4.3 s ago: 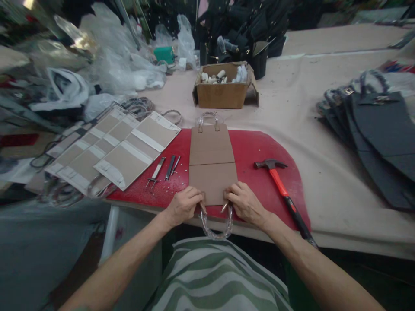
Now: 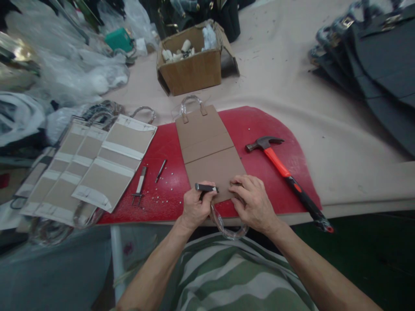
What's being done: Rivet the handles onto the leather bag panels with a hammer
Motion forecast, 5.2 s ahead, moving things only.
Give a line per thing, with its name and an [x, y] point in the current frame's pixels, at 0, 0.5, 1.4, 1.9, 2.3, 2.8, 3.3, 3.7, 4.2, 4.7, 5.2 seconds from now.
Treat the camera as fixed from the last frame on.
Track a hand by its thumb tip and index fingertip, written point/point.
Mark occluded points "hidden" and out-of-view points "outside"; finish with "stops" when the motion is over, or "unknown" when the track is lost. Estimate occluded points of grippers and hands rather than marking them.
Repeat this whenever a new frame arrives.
claw hammer with orange and black handle: [278, 163] [278, 163] [278, 163] [274, 169] [257, 210] [280, 203] [244, 164] [239, 159] stops
flat dark steel punch: [206, 187] [209, 186] [209, 184] [214, 187] [215, 188] [215, 186] [212, 190] [208, 187] [209, 182] stops
right hand: [236, 198]/[230, 192] [236, 197]/[230, 192] [288, 180]/[287, 176] [270, 181]/[273, 185] [277, 223]/[288, 234] [281, 228]/[286, 236] [244, 175]/[250, 183] [241, 176]/[244, 175] stops

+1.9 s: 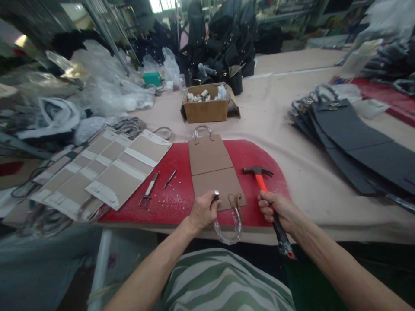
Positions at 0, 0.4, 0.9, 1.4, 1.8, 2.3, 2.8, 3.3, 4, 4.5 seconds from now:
claw hammer with orange and black handle: [263, 186] [249, 207] [264, 200] [241, 180] [237, 178] stops
right hand: [259, 194]/[262, 198] [262, 214]/[269, 223] [264, 215]/[267, 223] [241, 188]/[244, 195] [237, 191]/[239, 191] stops

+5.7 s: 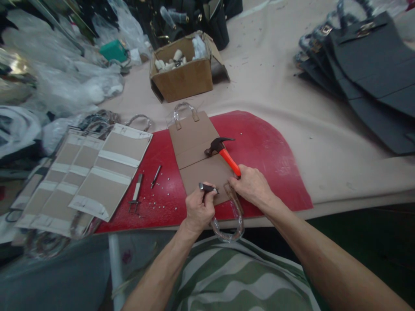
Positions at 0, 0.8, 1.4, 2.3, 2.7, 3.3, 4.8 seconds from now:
claw hammer with orange and black handle: [230, 162] [257, 162] hidden hidden [236, 163] stops
flat dark steel punch: [207, 187] [205, 203] hidden hidden [134, 179] [126, 191] [126, 191]
thin round metal punch: [156, 176] [156, 176] hidden hidden hidden [156, 173] [203, 186]
right hand: [234, 177]/[237, 175] [255, 181]/[268, 194] unknown

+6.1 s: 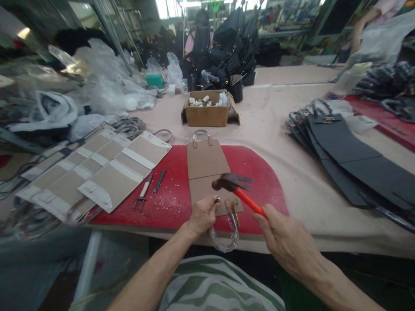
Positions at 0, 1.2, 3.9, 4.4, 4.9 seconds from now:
claw hammer with orange and black handle: [250, 203] [251, 193] [240, 186] stops
thin round metal punch: [217, 200] [215, 199] hidden [138, 195] hidden
right hand: [262, 211]/[267, 222] [257, 206]/[261, 216] [194, 205]/[194, 196] [205, 199]/[203, 197] [206, 202]/[203, 199]

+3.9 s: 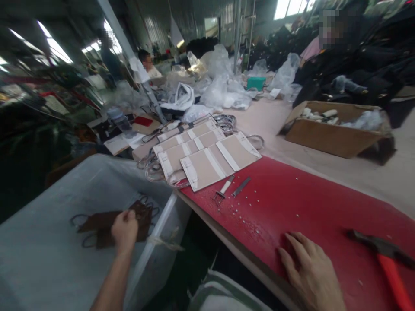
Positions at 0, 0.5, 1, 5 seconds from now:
right hand: [281, 245]/[281, 233] [300, 249]/[293, 242] [300, 253]/[294, 245] unknown

